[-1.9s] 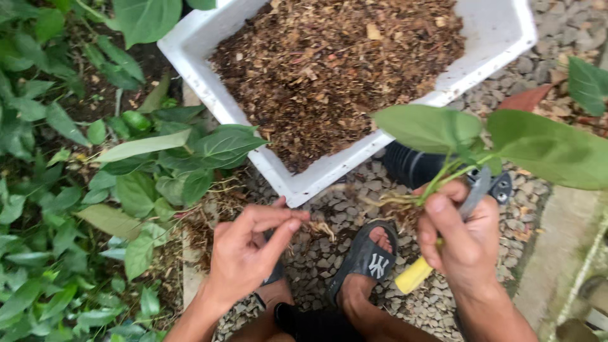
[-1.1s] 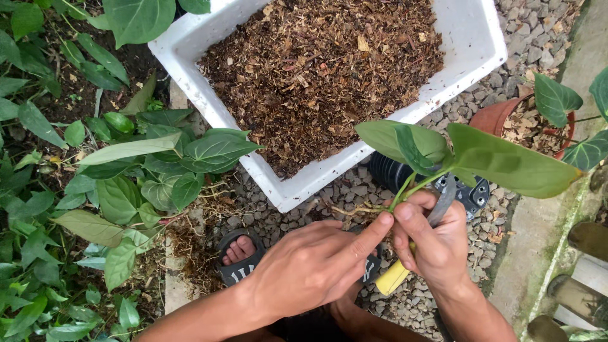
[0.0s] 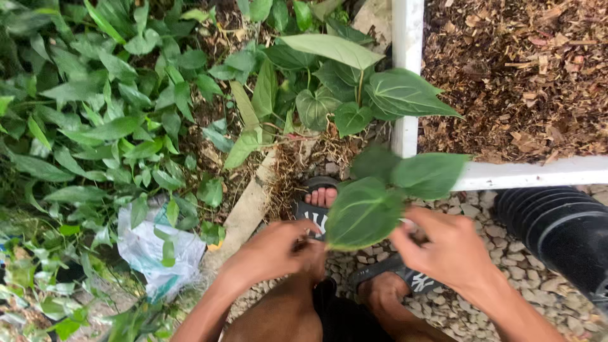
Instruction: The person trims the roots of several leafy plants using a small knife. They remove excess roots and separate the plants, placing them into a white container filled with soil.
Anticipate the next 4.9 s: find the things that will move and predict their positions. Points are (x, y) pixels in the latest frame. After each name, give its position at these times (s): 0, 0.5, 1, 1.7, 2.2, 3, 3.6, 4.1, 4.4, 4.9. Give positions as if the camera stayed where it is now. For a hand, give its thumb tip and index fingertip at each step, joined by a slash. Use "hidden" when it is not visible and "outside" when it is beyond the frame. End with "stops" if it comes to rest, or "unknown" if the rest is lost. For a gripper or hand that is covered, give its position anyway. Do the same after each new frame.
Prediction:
yellow-handled knife: (407, 226) (389, 201) outside stops
leafy cutting with long bare roots: (385, 190) (354, 182) (304, 210) (304, 210) (280, 270) (55, 160) hidden hidden hidden hidden
left hand: (311, 249)/(317, 237) (249, 195)/(247, 175) (283, 253)/(275, 238) (331, 325)/(347, 292) (255, 293)/(287, 267) (111, 212)/(144, 216) unknown
right hand: (398, 227)/(404, 216) (383, 214)/(393, 185) (368, 271)/(376, 273) outside outside outside/(353, 336) outside unknown

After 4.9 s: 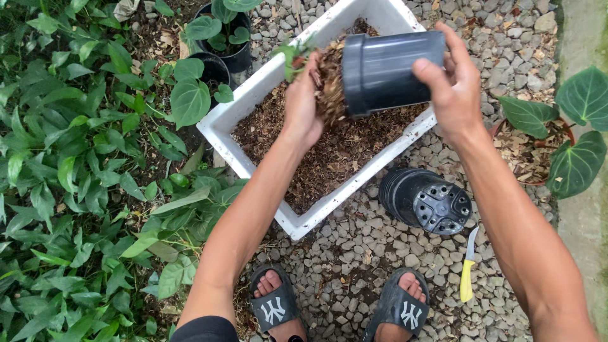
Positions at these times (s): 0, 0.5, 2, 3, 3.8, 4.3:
black plastic pot: (392, 72) (459, 26) outside stops
small plant with heart-shaped leaves: (297, 57) (316, 62) (363, 72) (374, 83) (400, 73) (406, 68)
left hand: (309, 59)/(329, 66) (316, 88)/(314, 75) (341, 122)/(348, 90) (356, 93)/(358, 85) (359, 98)/(364, 89) (380, 108)/(376, 91)
right hand: (423, 68)/(443, 25) (462, 40)/outside (360, 115)/(357, 103) (361, 108)/(354, 96) (383, 97)/(374, 91) (384, 90)/(384, 83)

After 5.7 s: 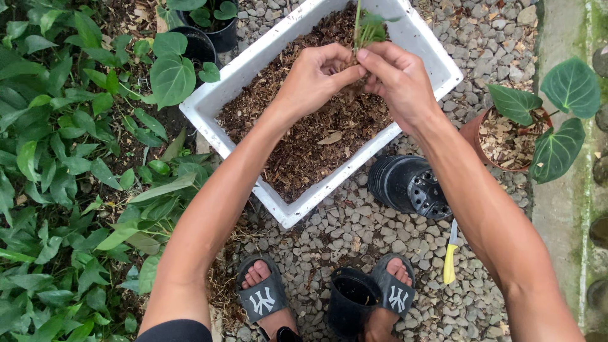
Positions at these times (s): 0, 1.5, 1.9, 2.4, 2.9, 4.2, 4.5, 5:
yellow-handled knife: (450, 251) (450, 251) (450, 251) (450, 251) (450, 251) (558, 210) (509, 187) (502, 180)
small plant with heart-shaped leaves: (364, 36) (369, 60) (363, 57) (331, 45) (320, 87) (431, 129) (430, 137) (448, 143)
left hand: (360, 73)/(358, 69) (358, 91)/(364, 66) (358, 88)/(358, 68) (333, 75)/(336, 58) (305, 79)/(307, 72) (419, 181)/(429, 143) (422, 184)/(433, 146) (425, 188)/(436, 147)
right hand: (364, 55)/(360, 54) (381, 93)/(372, 79) (375, 105)/(386, 83) (389, 100)/(388, 94) (434, 296)/(422, 299) (504, 210)/(508, 202) (452, 190)/(473, 183) (452, 188)/(468, 180)

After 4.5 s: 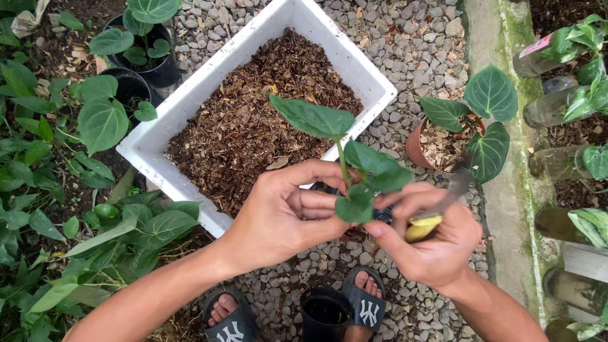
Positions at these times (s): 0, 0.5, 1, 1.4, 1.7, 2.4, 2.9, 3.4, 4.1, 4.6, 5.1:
yellow-handled knife: (439, 209) (433, 201) (434, 201) (429, 209) (429, 211) (426, 191) (426, 187) (423, 187) (425, 191) (421, 202) (429, 184)
small plant with heart-shaped leaves: (351, 169) (371, 172) (364, 170) (360, 173) (357, 169) (359, 172) (352, 178) (351, 179) (337, 176) stops
left hand: (345, 222)/(354, 179) (349, 225)/(359, 179) (345, 210)/(353, 184) (344, 214)/(356, 187) (341, 207)/(353, 184) (340, 209)/(355, 181) (346, 216)/(353, 181) (341, 215)/(347, 176) (334, 216)/(337, 178) (335, 206)/(338, 180) (338, 210)/(341, 184)
right hand: (381, 221)/(400, 212) (385, 216)/(398, 207) (391, 213)/(401, 206) (380, 217)/(394, 205) (378, 216)/(397, 213) (372, 215)/(393, 202) (373, 215)/(390, 198) (376, 233)/(399, 202) (364, 208)/(396, 196) (360, 212)/(393, 203) (375, 201)/(406, 189)

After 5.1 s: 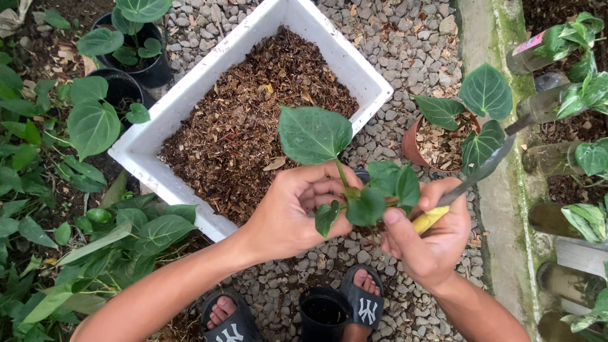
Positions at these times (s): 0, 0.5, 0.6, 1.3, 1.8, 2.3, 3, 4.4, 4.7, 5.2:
yellow-handled knife: (454, 195) (465, 193) (465, 194) (461, 224) (466, 231) (461, 228) (466, 237) (486, 251) (444, 251) (401, 243)
small plant with heart-shaped leaves: (354, 185) (356, 181) (358, 183) (356, 196) (356, 196) (355, 192) (354, 193) (336, 192) (325, 200) (323, 195)
left hand: (357, 223)/(359, 195) (354, 217)/(353, 194) (356, 219)/(354, 194) (358, 232)/(357, 197) (356, 229)/(354, 197) (354, 224)/(350, 191) (354, 226)/(348, 195) (343, 224)/(333, 197) (341, 226)/(330, 203) (340, 224)/(329, 197)
right hand: (393, 211)/(425, 199) (402, 212)/(436, 197) (408, 214)/(441, 200) (395, 229)/(430, 223) (398, 230)/(435, 225) (390, 234)/(428, 224) (394, 228)/(437, 225) (478, 255)/(462, 223) (443, 257)/(431, 225) (404, 252)/(391, 223)

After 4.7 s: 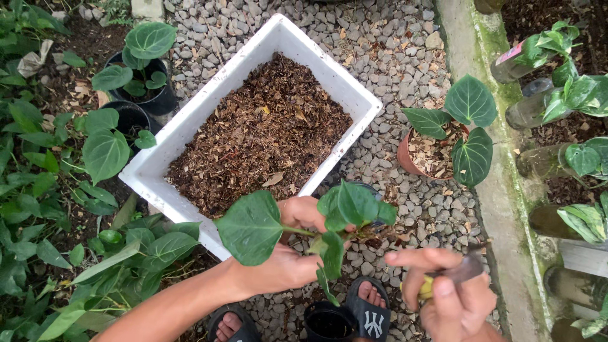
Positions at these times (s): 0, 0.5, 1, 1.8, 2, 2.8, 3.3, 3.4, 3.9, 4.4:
yellow-handled knife: (450, 276) (405, 267) (395, 279) (397, 268) (404, 272) (469, 266) (452, 244) (440, 242) stops
small plant with heart-shaped leaves: (323, 226) (322, 222) (320, 202) (327, 212) (330, 215) (355, 214) (362, 212) (363, 212) (375, 220) (384, 214)
left hand: (340, 253)/(328, 230) (340, 251)/(327, 223) (329, 224)/(315, 201) (342, 239)/(326, 214) (345, 244)/(328, 216) (359, 257)/(359, 220) (368, 261)/(368, 215) (368, 265)/(369, 214) (375, 269)/(376, 209) (373, 266)/(378, 232)
right hand: (449, 281)/(434, 248) (409, 277)/(393, 246) (399, 269)/(369, 278) (397, 273)/(387, 241) (395, 268)/(388, 240) (423, 240)/(430, 234) (409, 244)/(412, 212) (399, 248)/(400, 216) (395, 253)/(395, 229) (402, 242)/(396, 227)

